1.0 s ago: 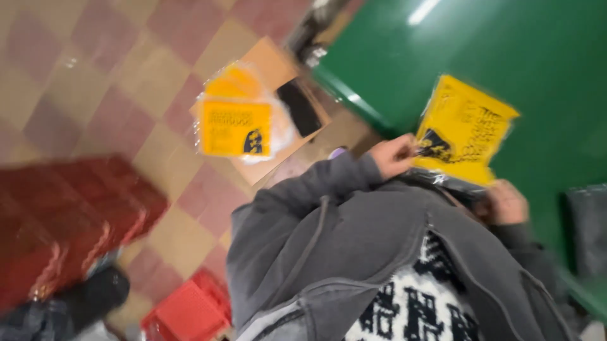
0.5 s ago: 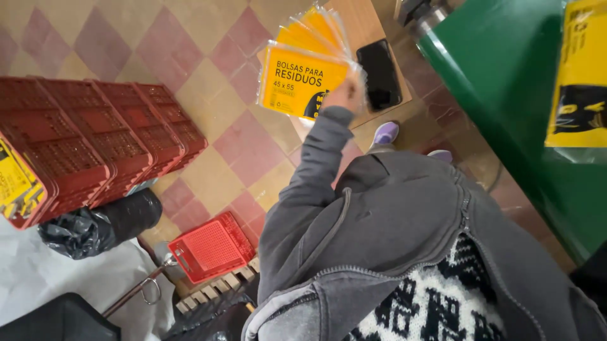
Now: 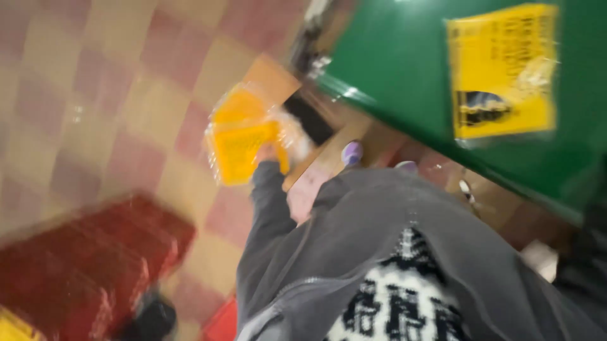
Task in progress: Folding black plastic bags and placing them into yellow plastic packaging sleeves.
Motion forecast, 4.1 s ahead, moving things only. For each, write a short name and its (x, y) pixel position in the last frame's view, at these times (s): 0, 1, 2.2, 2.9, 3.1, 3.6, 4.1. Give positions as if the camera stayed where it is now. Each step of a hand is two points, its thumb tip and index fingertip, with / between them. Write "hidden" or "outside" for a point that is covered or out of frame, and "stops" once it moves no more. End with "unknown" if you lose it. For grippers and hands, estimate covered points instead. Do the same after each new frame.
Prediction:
yellow packaging sleeve: (247, 152) outside outside outside outside (535, 106) (522, 85)
folded black plastic bags: hidden outside (596, 206) (569, 235) outside hidden hidden
left hand: (283, 138)/(281, 139) (591, 181)/(600, 163) outside (549, 203)/(551, 197) outside (472, 131)/(472, 120) (515, 129)/(524, 70)
right hand: (606, 124)/outside outside outside outside outside (535, 133)/(535, 134) (528, 132)/(530, 134)

